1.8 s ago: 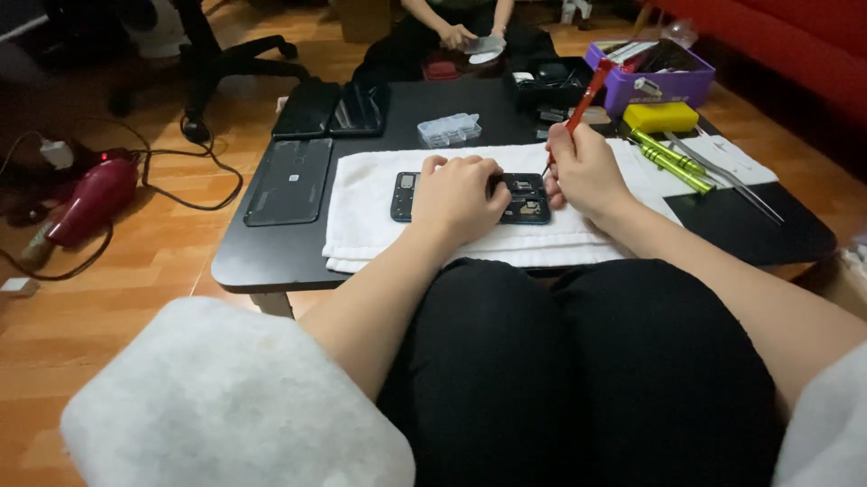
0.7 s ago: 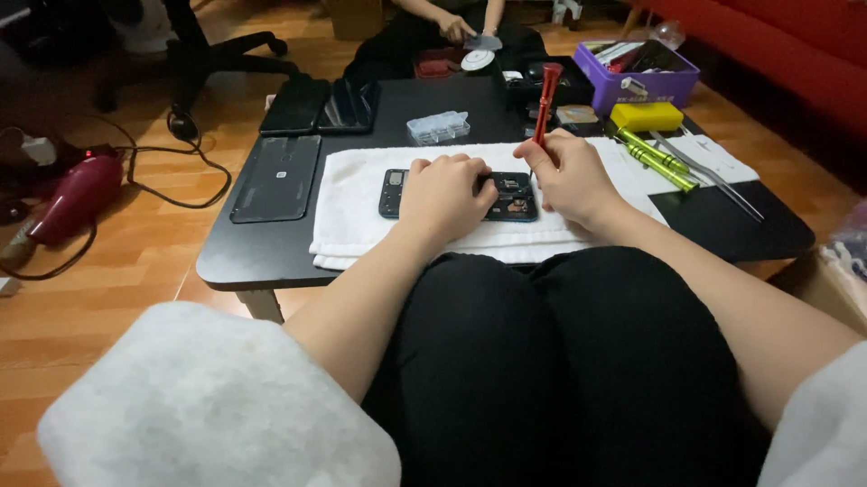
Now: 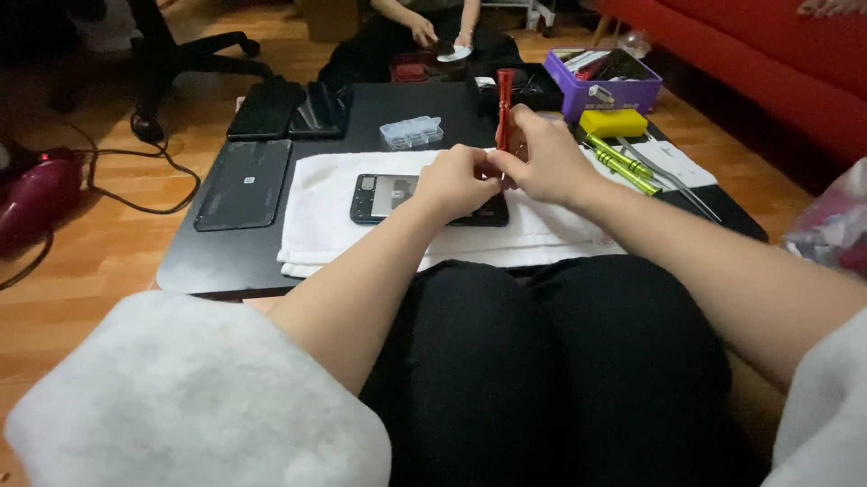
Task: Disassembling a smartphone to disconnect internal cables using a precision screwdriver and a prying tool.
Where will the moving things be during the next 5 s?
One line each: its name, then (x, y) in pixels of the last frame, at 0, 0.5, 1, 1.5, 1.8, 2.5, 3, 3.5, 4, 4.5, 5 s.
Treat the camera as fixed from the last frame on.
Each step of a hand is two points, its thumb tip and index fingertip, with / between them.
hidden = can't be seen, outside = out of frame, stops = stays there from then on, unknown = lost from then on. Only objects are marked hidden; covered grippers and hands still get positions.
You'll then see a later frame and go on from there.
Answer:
red precision screwdriver: (503, 126) (516, 132) (519, 133) (517, 129) (521, 128) (525, 132) (516, 128) (528, 132) stops
left hand: (502, 184)/(503, 175) (507, 187)/(502, 183) (505, 189)/(500, 187) (504, 188)/(504, 183) (501, 189)/(501, 187) (495, 190)/(498, 185) (497, 193)/(496, 192) (497, 192)/(496, 190) stops
right hand: (495, 151)/(503, 137) (493, 159)/(524, 166) (507, 156)/(521, 165) (488, 139)/(497, 164) (498, 150)/(523, 166) (494, 153)/(499, 170) (498, 159)/(505, 168) (493, 147)/(501, 165) (502, 160)/(510, 174) (491, 145)/(501, 166) (506, 168)/(513, 176)

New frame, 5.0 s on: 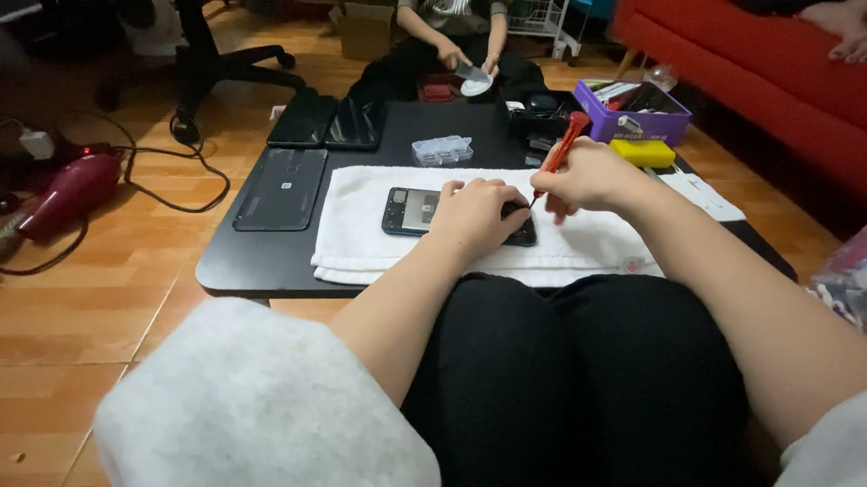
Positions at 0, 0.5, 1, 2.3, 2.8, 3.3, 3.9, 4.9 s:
right hand: (536, 192)/(542, 199) (534, 180)/(534, 188) (535, 178)/(543, 189) (534, 182)/(532, 195) (518, 184)/(528, 202) (539, 196)/(545, 195) (537, 199)/(535, 201) (541, 181)/(537, 180)

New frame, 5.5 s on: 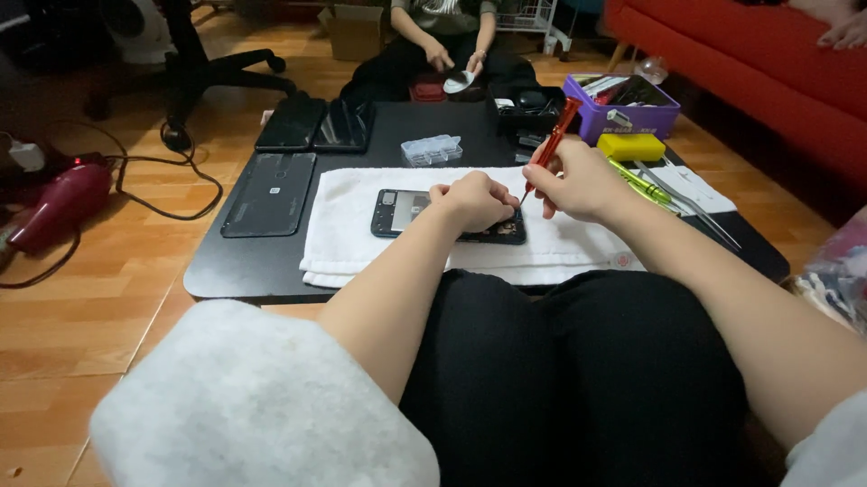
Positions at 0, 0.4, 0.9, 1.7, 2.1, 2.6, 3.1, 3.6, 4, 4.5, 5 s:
red precision screwdriver: (547, 150) (529, 152) (535, 157) (535, 153) (535, 157) (540, 159) (542, 160) (557, 148) (550, 189) (525, 210) (521, 216)
right hand: (528, 171)/(529, 171) (520, 175)/(514, 174) (506, 172)/(517, 189) (523, 180)/(521, 177) (513, 185)/(514, 190) (510, 186)/(512, 197) (517, 184)/(514, 197) (531, 170)/(528, 181) (537, 202)/(530, 195) (513, 208)/(521, 210) (531, 214)/(525, 212)

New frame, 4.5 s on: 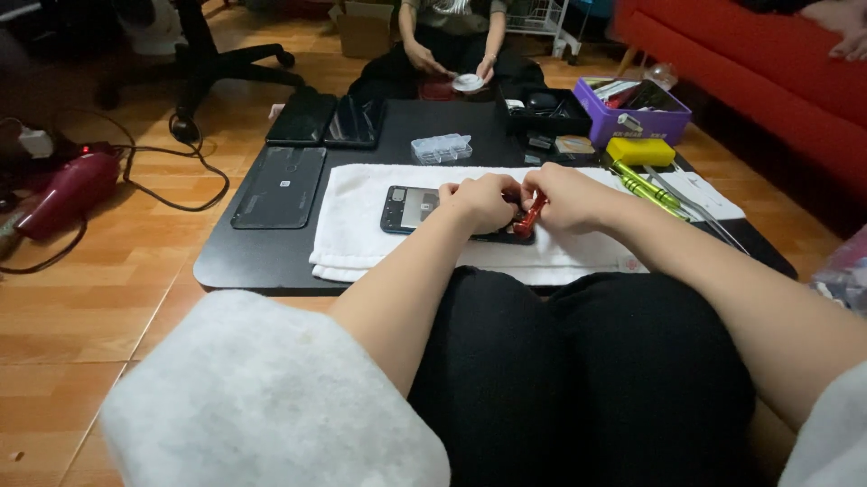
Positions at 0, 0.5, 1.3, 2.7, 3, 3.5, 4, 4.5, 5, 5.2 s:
red precision screwdriver: (534, 211) (530, 216) (526, 218) (538, 207) (538, 207) (552, 195) (595, 173) (592, 183) stops
left hand: (514, 210)/(521, 198) (516, 209)/(521, 196) (514, 209)/(522, 196) (518, 202)/(521, 204) (520, 204)/(520, 206) (516, 201)/(519, 204) (447, 148)/(447, 144) (426, 155)/(431, 157) (422, 151)/(424, 151) (418, 154)/(422, 154)
right hand: (522, 209)/(529, 211) (540, 215)/(534, 213) (538, 208)/(535, 205) (528, 196)/(533, 205) (527, 198)/(529, 206) (535, 180)/(528, 185) (618, 129)/(550, 162) (599, 140)/(543, 184) (590, 140)/(540, 183) (587, 141)/(540, 181)

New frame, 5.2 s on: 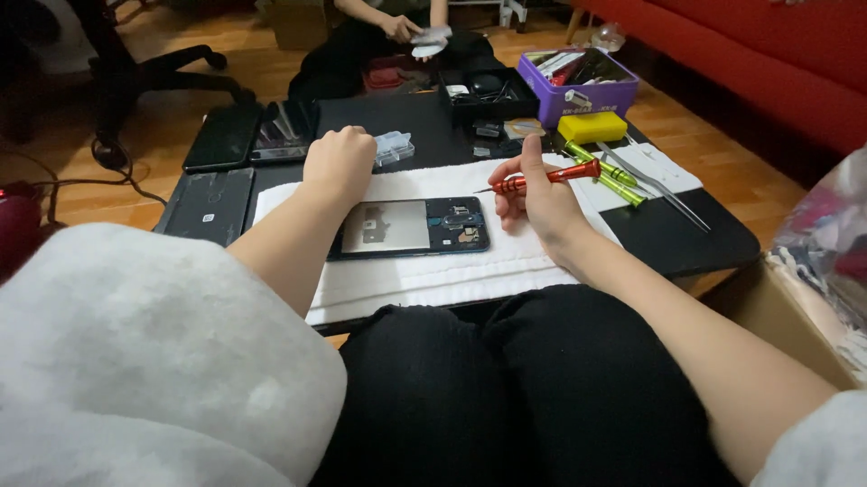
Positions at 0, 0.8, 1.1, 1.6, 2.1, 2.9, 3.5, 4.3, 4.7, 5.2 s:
red precision screwdriver: (539, 179) (532, 163) (521, 151) (517, 149) (495, 145) (509, 146) (506, 144) (494, 138) (484, 138) (487, 137)
left hand: (360, 162)/(365, 162) (375, 158)/(377, 157) (462, 198)/(464, 191) (461, 201)/(467, 191) (460, 204)/(466, 196) stops
right hand: (531, 136)/(489, 182) (485, 168)/(491, 188) (486, 159)/(488, 192) (485, 154)/(489, 182) (464, 170)/(482, 186) (476, 194)/(483, 192) (465, 180)/(475, 190) (474, 151)/(492, 163) (468, 158)/(480, 166) (470, 153)/(478, 161)

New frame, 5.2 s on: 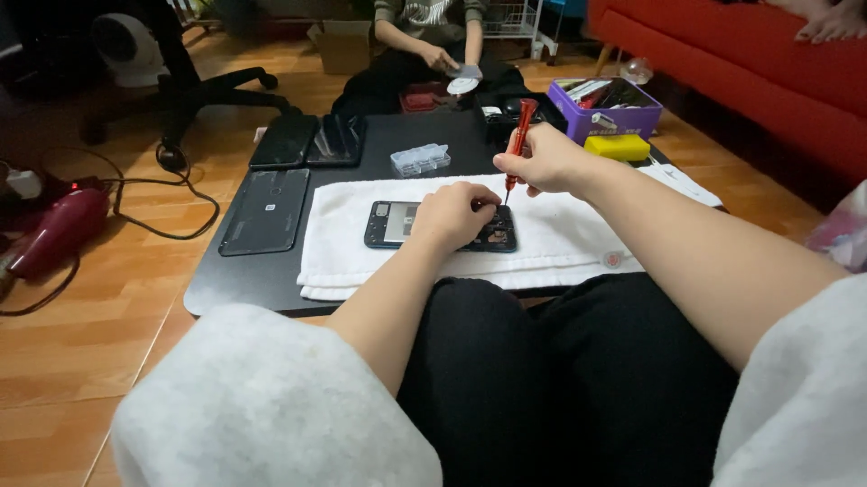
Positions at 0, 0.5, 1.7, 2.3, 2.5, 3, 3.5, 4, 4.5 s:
red precision screwdriver: (518, 147) (509, 147) (517, 150) (519, 153) (525, 155) stops
left hand: (488, 209)/(497, 200) (487, 208)/(499, 201) (501, 211)/(503, 206) (508, 217)/(503, 208) stops
right hand: (502, 161)/(508, 169) (500, 164)/(500, 173) (510, 169)/(510, 179) (501, 169)/(501, 184) (508, 179)/(510, 174) (505, 192)/(509, 189) (502, 163)/(503, 182) (506, 187)/(514, 182) (511, 188)/(508, 188)

